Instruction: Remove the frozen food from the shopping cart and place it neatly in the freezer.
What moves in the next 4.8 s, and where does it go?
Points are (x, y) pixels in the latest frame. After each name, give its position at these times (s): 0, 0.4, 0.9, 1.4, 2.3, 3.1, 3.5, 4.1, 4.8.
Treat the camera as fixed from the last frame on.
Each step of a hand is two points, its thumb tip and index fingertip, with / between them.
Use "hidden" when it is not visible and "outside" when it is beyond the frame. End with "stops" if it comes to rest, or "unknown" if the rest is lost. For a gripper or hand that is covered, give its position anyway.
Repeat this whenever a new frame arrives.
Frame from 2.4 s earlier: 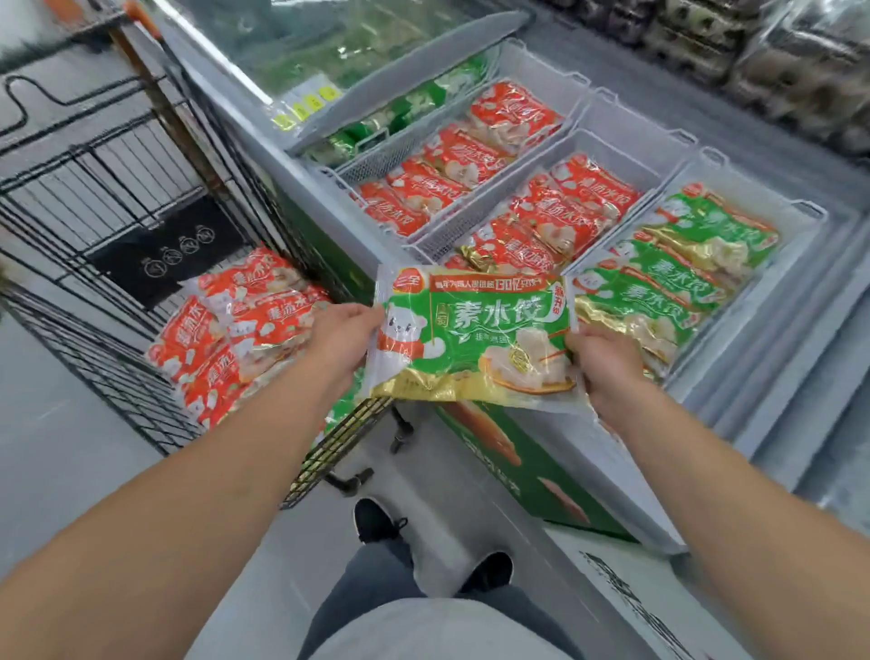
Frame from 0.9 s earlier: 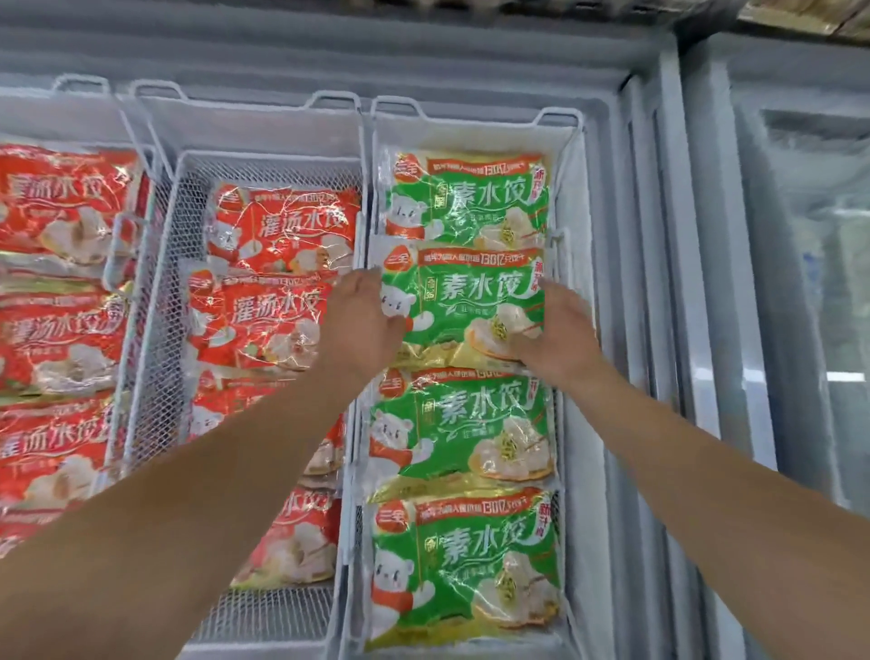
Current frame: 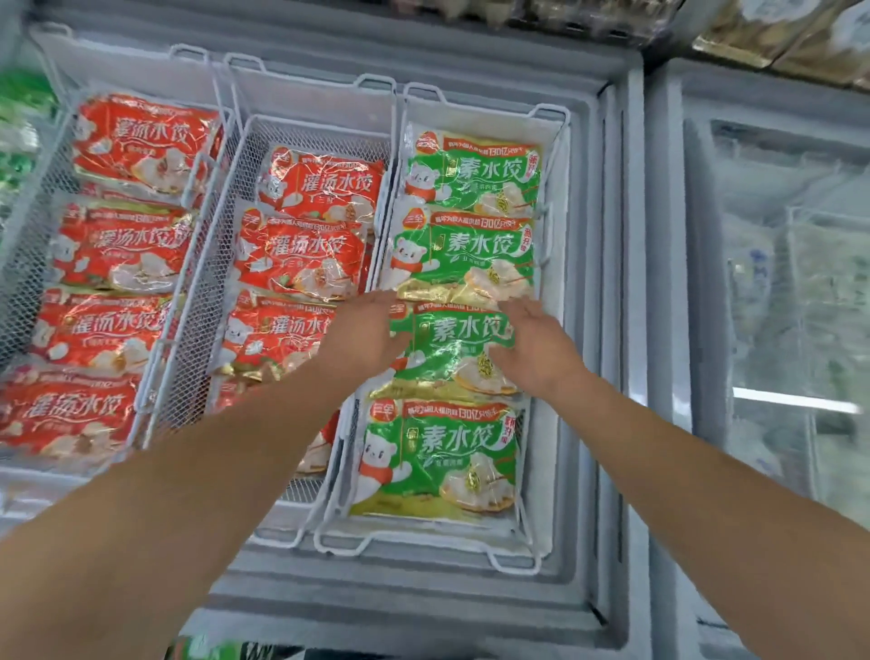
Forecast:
green dumpling bag: (233, 626) (233, 626) (233, 626) (233, 626) (232, 628) (238, 633) outside outside outside
left hand: (406, 333)/(389, 294) (350, 494)/(318, 453) outside outside outside outside outside outside outside
right hand: (492, 345)/(503, 300) (453, 486)/(454, 427) outside outside (231, 658)/(219, 602) (224, 641)/(214, 605) (219, 617)/(230, 604) outside (365, 640)/(374, 647)

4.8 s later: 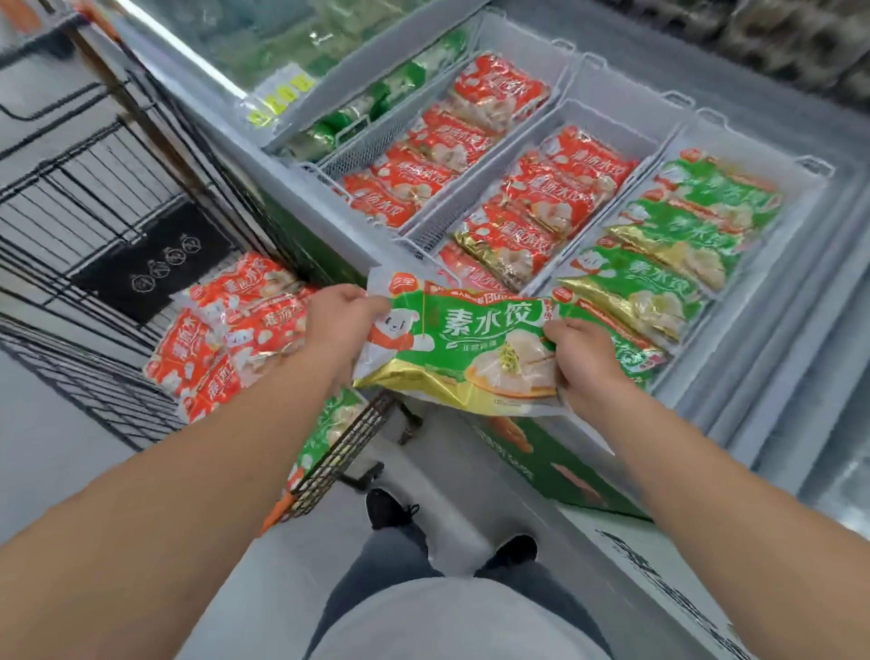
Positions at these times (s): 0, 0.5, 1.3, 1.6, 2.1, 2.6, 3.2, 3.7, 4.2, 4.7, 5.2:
green dumpling bag: (465, 343) (652, 314) (714, 190) (715, 194) (715, 189) stops
left hand: (391, 317)/(381, 318) (605, 267)/(602, 262) (695, 139)/(680, 140) (677, 175)/(692, 143) (678, 188)/(686, 161) (606, 237)/(626, 229) (623, 256)/(626, 230) (590, 273)/(577, 260) (384, 335)/(376, 330) (238, 419)/(230, 425) (278, 432)/(261, 443)
right hand: (539, 328)/(538, 341) (741, 334)/(756, 330) (767, 198)/(771, 181) (743, 200)/(772, 181) (724, 208)/(746, 193) (685, 281)/(682, 268) (663, 285)/(677, 269) (622, 319)/(631, 306) (472, 335)/(472, 311) (311, 387)/(314, 367) (328, 403)/(338, 387)

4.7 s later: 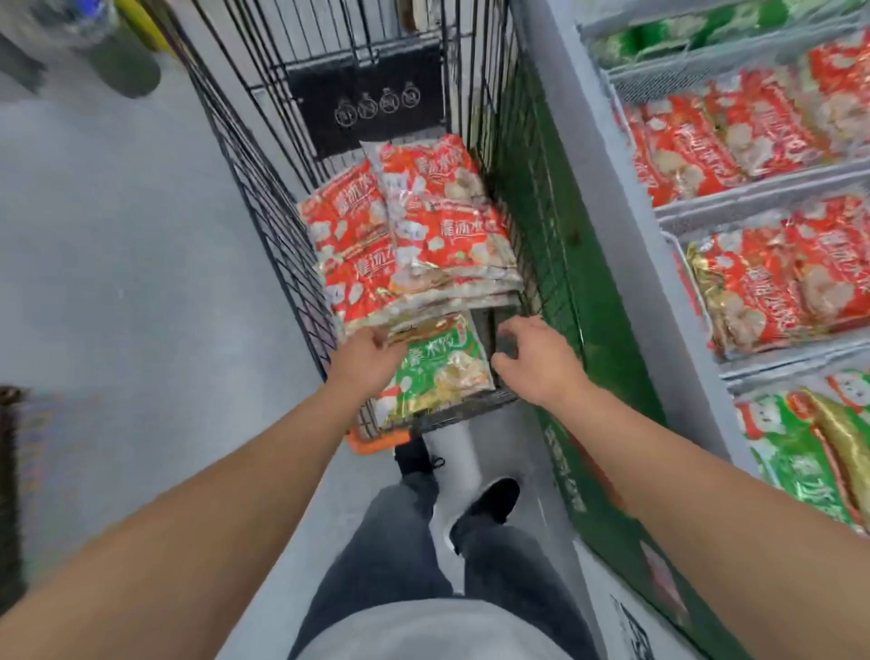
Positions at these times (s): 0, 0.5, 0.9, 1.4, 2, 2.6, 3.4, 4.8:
green dumpling bag: (430, 367) (424, 360) (428, 367) (465, 358) (456, 354) (574, 363) outside (821, 487)
left hand: (405, 341)/(386, 334) (406, 352)/(380, 346) (408, 358)/(391, 352) (408, 369)/(396, 372) (401, 347)/(403, 355) (482, 312)/(495, 318) outside (857, 459)/outside
right hand: (496, 356)/(501, 330) (464, 352)/(475, 337) (461, 349)/(474, 351) (506, 348)/(508, 345) (505, 339)/(504, 340) (674, 389)/(679, 397) outside (865, 492)/outside

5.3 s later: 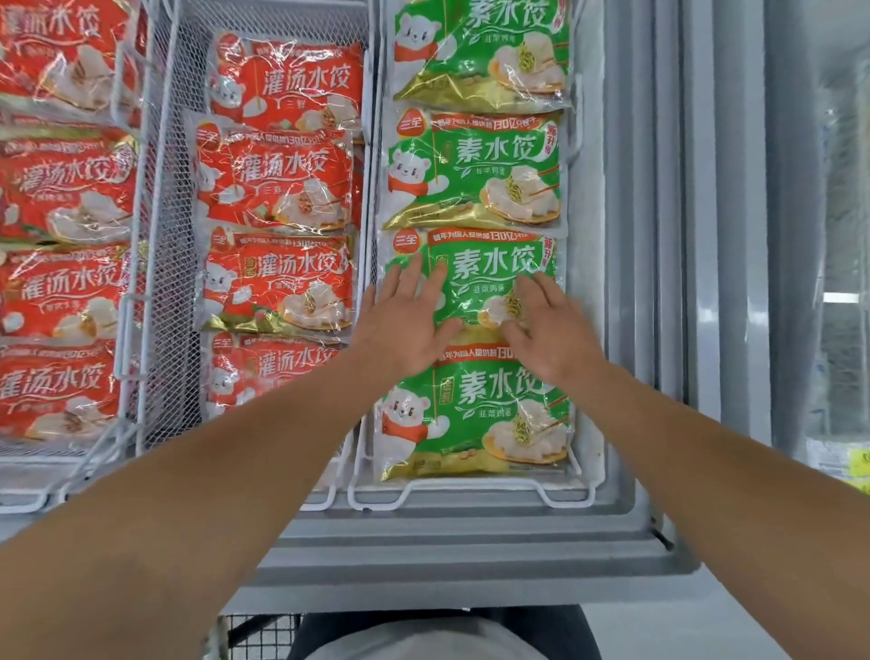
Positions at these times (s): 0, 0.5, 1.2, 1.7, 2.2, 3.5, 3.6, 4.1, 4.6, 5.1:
black wire shopping cart: (258, 637) (258, 637) (258, 637) (258, 637) outside outside outside outside outside outside
red dumpling bag: (99, 626) (99, 626) (99, 626) (99, 626) (99, 626) (99, 626) (99, 626) (99, 626) outside outside
left hand: (459, 316)/(441, 259) (450, 324)/(423, 275) (306, 614)/(268, 580) outside outside outside outside outside outside outside
right hand: (505, 321)/(520, 275) (504, 352)/(522, 300) (431, 553)/(407, 484) outside outside outside outside outside outside outside

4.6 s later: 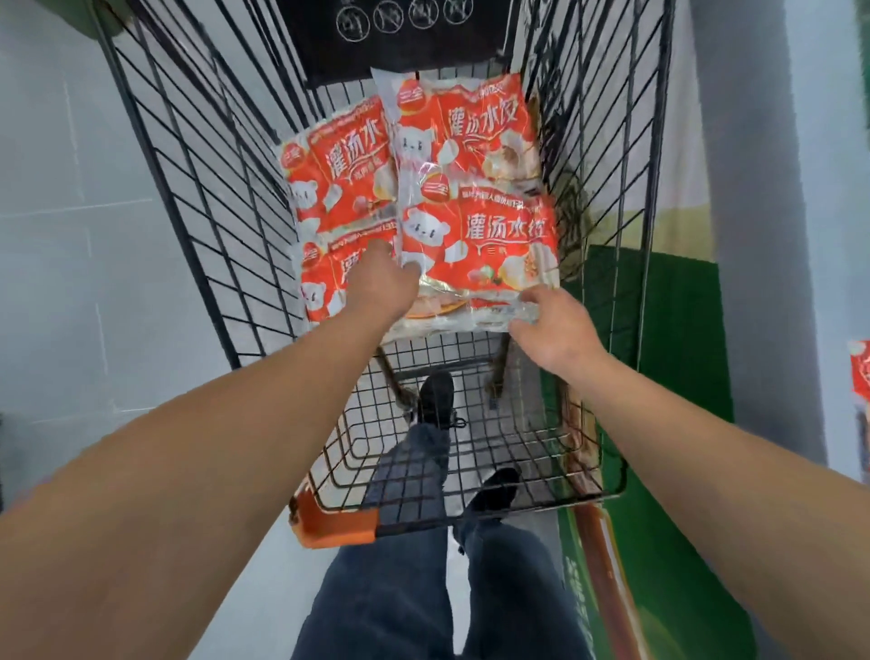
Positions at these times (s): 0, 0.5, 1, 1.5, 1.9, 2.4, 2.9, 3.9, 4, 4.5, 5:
red dumpling bag: (478, 245) (419, 274) (430, 270) (540, 339) (766, 569) outside outside (804, 594) (810, 600) (845, 642) (845, 642)
left hand: (414, 264)/(400, 261) (341, 313)/(340, 303) (339, 274)/(344, 265) (436, 313)/(437, 305) (748, 515)/(763, 527) outside outside (786, 597)/(821, 558) (801, 605)/(827, 564) outside outside/(773, 616)
right hand: (515, 320)/(521, 294) (490, 254)/(501, 253) (514, 254)/(505, 263) (701, 367)/(674, 381) outside outside outside (775, 658)/(842, 633) (780, 658)/(846, 636) outside outside

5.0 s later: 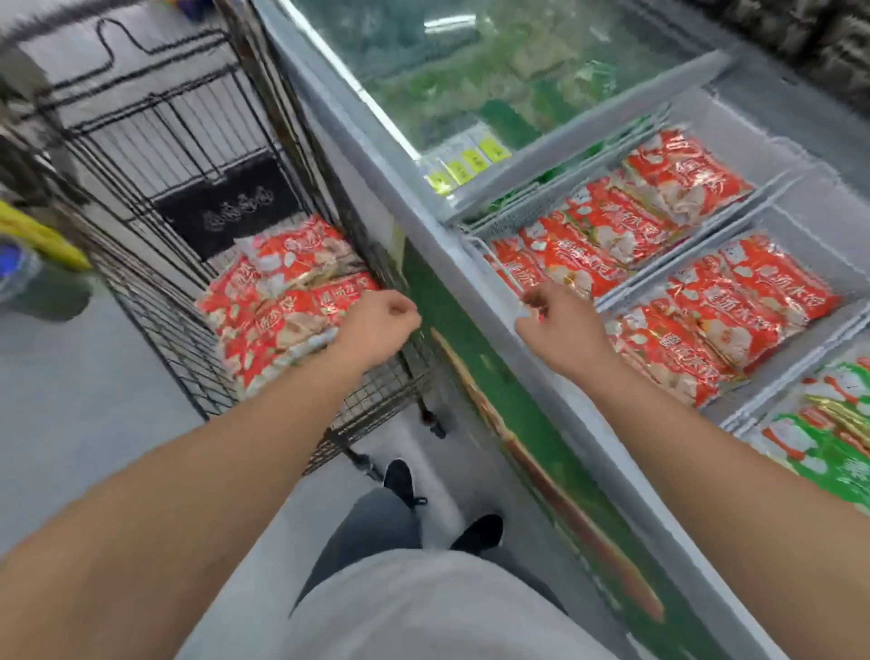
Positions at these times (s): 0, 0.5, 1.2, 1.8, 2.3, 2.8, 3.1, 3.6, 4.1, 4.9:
red dumpling bag: (283, 333) (283, 333) (277, 340) (320, 328) (321, 328) (353, 317) (437, 321) (655, 360) (714, 342) (676, 353)
left hand: (419, 312)/(421, 310) (244, 338)/(239, 336) (252, 345)/(240, 352) (257, 357)/(249, 362) (260, 348)/(258, 344) (282, 323)/(276, 322) (355, 319)/(347, 321) (598, 328)/(581, 330) (673, 278)/(676, 283) (643, 308)/(652, 301)
right hand: (521, 320)/(523, 300) (333, 320)/(337, 305) (300, 322)/(314, 319) (346, 320)/(352, 318) (351, 299)/(349, 301) (414, 290)/(410, 294) (519, 321)/(516, 324) (806, 414)/(803, 416) (826, 380)/(836, 380) (733, 384)/(743, 386)

